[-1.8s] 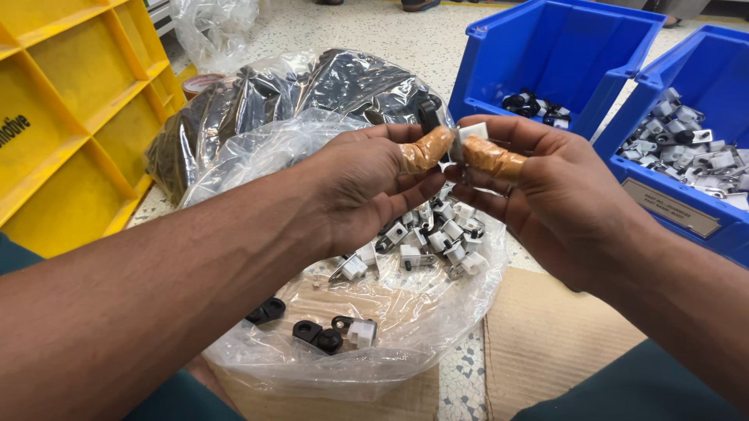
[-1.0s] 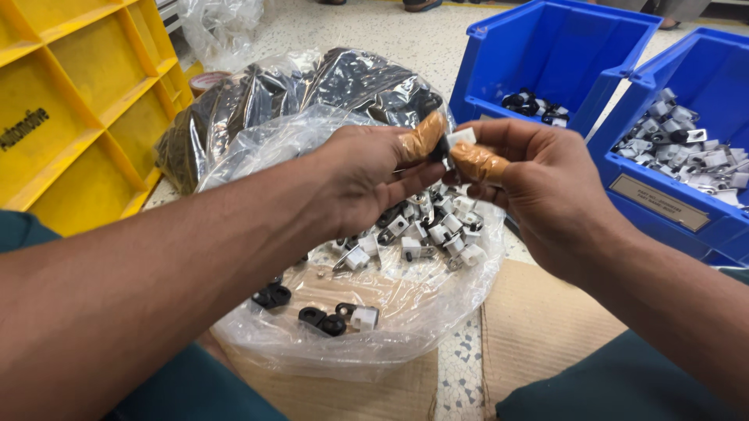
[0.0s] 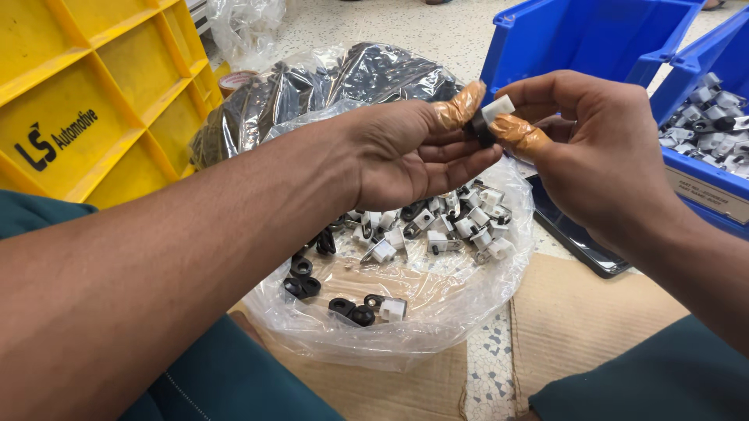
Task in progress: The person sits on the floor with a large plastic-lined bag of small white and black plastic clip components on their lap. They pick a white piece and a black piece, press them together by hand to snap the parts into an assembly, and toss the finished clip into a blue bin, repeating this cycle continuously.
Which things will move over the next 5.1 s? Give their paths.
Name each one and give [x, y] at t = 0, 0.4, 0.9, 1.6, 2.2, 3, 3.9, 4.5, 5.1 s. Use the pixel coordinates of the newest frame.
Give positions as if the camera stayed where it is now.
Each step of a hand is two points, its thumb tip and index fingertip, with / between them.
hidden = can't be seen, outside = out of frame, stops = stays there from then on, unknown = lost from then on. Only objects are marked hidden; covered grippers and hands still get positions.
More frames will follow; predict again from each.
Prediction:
black oval rubber cover: [481, 129] [479, 126] [496, 153] [509, 140] [518, 152] [515, 188] [512, 148] [519, 166] hidden
white switch with metal tab: [497, 111] [499, 97] [502, 131] [519, 118] [527, 129] [526, 164] [487, 113] [499, 127] hidden
left hand: [469, 110]/[483, 132] [467, 130]/[479, 105] [494, 124]/[506, 146] [489, 107]/[501, 120] [515, 106]/[521, 121] [504, 144]/[503, 161] [494, 133]/[505, 148] [508, 145]/[511, 156] [425, 110]/[408, 114]
right hand: [498, 127]/[501, 100] [508, 122]/[498, 101] [531, 117]/[505, 109] [530, 110]/[501, 100] [535, 91]/[501, 98] [517, 122]/[488, 123] [523, 123]/[503, 123] [512, 127]/[487, 120] [592, 63]/[561, 76]

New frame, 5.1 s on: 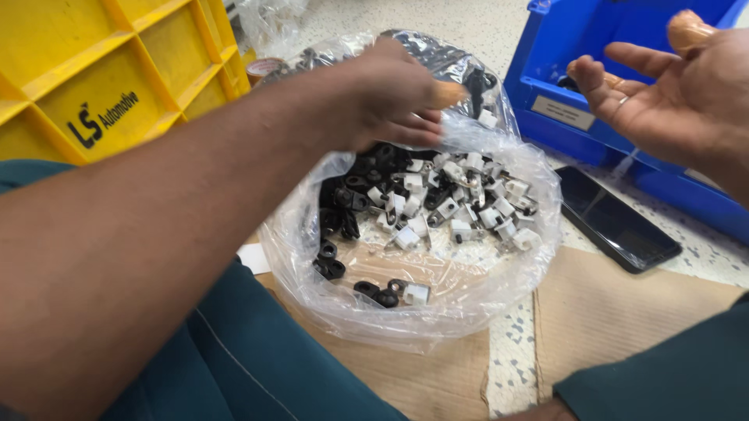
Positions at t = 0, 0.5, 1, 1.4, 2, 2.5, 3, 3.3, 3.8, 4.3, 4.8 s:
black oval rubber cover: [376, 294] [367, 296] [434, 153] [454, 151] [477, 139] [488, 75] [526, 96] [505, 117] [506, 120] [532, 159] [528, 130]
white switch with metal tab: [414, 294] [453, 217] [491, 140] [500, 135] [505, 130] [521, 97] [523, 135] [521, 97] [515, 84] [536, 135] [534, 104]
left hand: [455, 97]/[436, 101] [378, 303]/[392, 289] [415, 135]/[430, 143] [437, 129]/[435, 142] [467, 122]/[471, 137] [482, 110]/[489, 101] [506, 106]/[515, 87] [496, 104]/[506, 119] [484, 100]/[496, 82] [523, 117]/[535, 134] [512, 89]/[522, 108]
right hand: [633, 50]/[598, 64] [409, 318]/[409, 282] [502, 147]/[488, 143] [524, 145]/[515, 129] [502, 158]/[502, 121] [533, 110]/[518, 91] [553, 113]/[529, 118] [521, 106]/[516, 87] [536, 95]/[525, 93] [562, 102]/[534, 105] [559, 67]/[532, 98]

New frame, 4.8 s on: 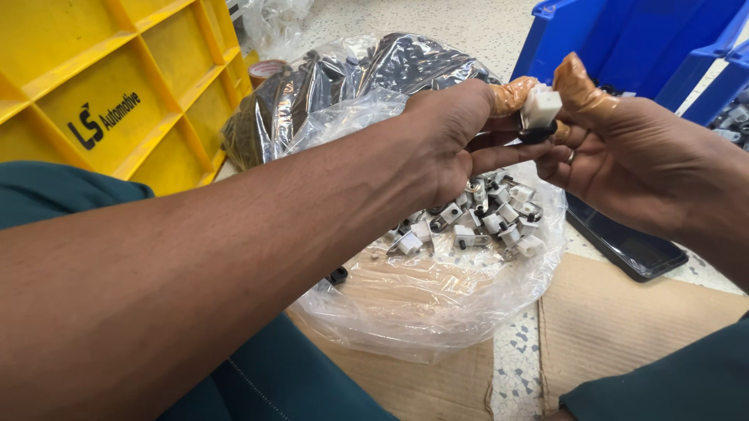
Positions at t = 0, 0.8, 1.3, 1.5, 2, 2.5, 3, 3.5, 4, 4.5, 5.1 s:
black oval rubber cover: [536, 133] [548, 145] [543, 165] [510, 124] [530, 139] [550, 148] [545, 148] hidden hidden hidden hidden
white switch with metal tab: [542, 106] [563, 122] [559, 141] [525, 103] [500, 103] [523, 109] [528, 105] hidden hidden hidden hidden
black oval rubber cover: hidden hidden hidden hidden hidden hidden hidden hidden hidden [433, 141] [502, 119]
white switch with metal tab: [529, 246] [529, 246] [529, 246] [529, 246] [529, 246] [529, 246] [529, 246] [529, 246] [518, 247] [507, 248] [537, 111]
left hand: [520, 91]/[529, 110] [546, 101]/[554, 118] [538, 125]/[535, 152] [515, 87]/[516, 126] [521, 122]/[523, 134] [534, 131]/[539, 137] [539, 127]/[542, 137] [379, 183]/[387, 171] [380, 207]/[374, 198] [431, 107]/[426, 122] [472, 103]/[498, 99]
right hand: [568, 68]/[539, 101] [566, 85]/[536, 90] [550, 101]/[522, 102] [553, 101]/[529, 113] [540, 106]/[514, 121] [547, 101]/[526, 103] [566, 99]/[535, 108] [558, 124]/[545, 130] [512, 265]/[511, 236] [507, 259]/[500, 234] [553, 100]/[533, 104]

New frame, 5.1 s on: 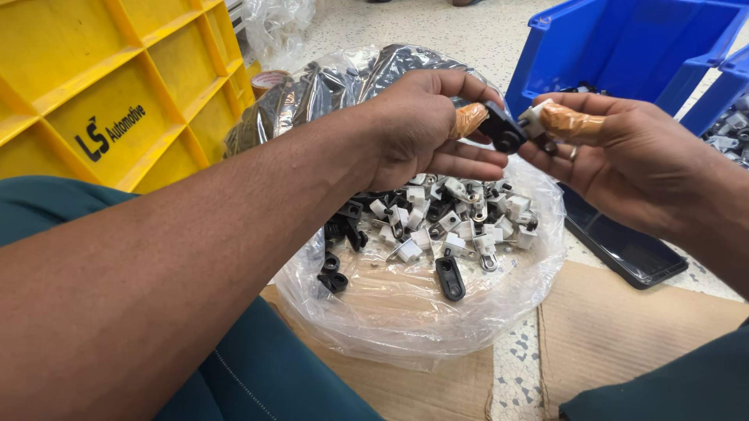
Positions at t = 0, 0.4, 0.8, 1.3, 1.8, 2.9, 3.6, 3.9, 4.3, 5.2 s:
black oval rubber cover: [501, 129] [505, 105] [502, 96] [527, 115] [513, 144] [529, 137] [544, 158] [546, 181] [521, 144] [529, 164]
white switch with metal tab: [535, 120] [533, 117] [532, 115] [549, 110] [534, 108] [534, 113] [555, 135] [559, 157] [536, 125] [512, 124]
left hand: [470, 113]/[496, 108] [495, 108]/[504, 114] [490, 129]/[496, 112] [479, 119]/[483, 123] [492, 131]/[504, 117] [517, 104]/[528, 121] [539, 120]/[544, 136] [535, 142]/[537, 163] [501, 91]/[514, 144] [511, 148]/[529, 152]
right hand: [551, 109]/[532, 113] [550, 127]/[534, 111] [549, 131]/[533, 112] [559, 118]/[539, 113] [543, 124]/[536, 106] [551, 105]/[524, 108] [561, 102]/[529, 108] [552, 118]/[514, 118] [543, 115]/[521, 130] [534, 129]/[517, 135]

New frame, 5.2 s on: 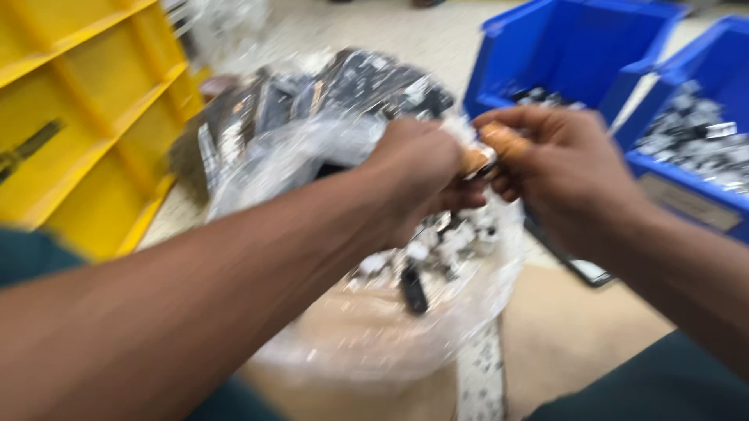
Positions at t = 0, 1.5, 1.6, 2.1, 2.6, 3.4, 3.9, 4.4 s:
black oval rubber cover: [486, 170] [448, 177] [448, 175] [453, 164] [457, 153] [475, 165] [481, 163] [475, 141]
white switch with metal tab: [463, 133] [419, 145] [420, 142] [432, 148] [423, 128] [455, 134] [460, 130] [465, 113]
left hand: [468, 154]/[486, 158] [440, 156]/[459, 159] [430, 159]/[452, 162] [441, 173]/[450, 176] [440, 147]/[452, 156] [473, 144]/[479, 164] [471, 142]/[476, 161] [435, 148]/[434, 131]
right hand: [489, 135]/[473, 141] [455, 150]/[445, 149] [454, 154]/[443, 151] [459, 158]/[451, 146] [481, 128]/[467, 120] [477, 140]/[462, 134] [485, 120]/[465, 128] [504, 121]/[481, 111]

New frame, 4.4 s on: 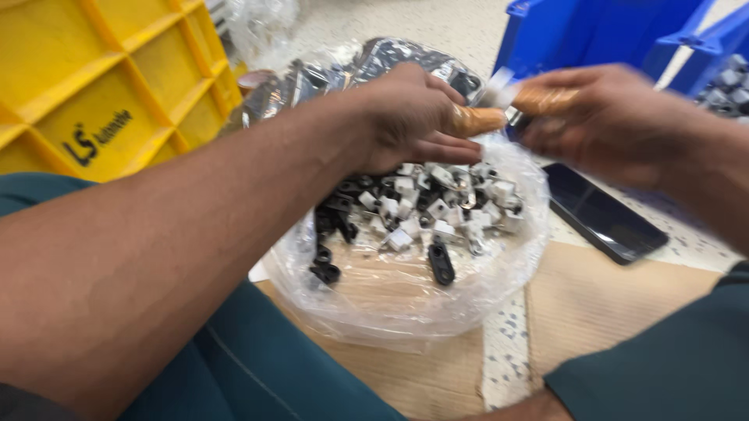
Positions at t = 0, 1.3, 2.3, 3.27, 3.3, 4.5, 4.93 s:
black oval rubber cover: [440, 263] [448, 135] [494, 103] [508, 151] [512, 146] [529, 176] [475, 128]
white switch with metal tab: [474, 233] [482, 121] [514, 91] [517, 130] [513, 126] [538, 153] [495, 117]
left hand: [468, 125]/[467, 109] [458, 116]/[460, 132] [470, 106]/[482, 126] [498, 112]/[505, 133] [502, 117]/[510, 131] [521, 132]/[525, 152] [488, 104]/[497, 130]
right hand: [543, 94]/[517, 86] [492, 142]/[478, 112] [529, 104]/[516, 95] [535, 97]/[511, 101] [537, 94]/[514, 98] [526, 106]/[493, 109] [515, 103]/[493, 113]

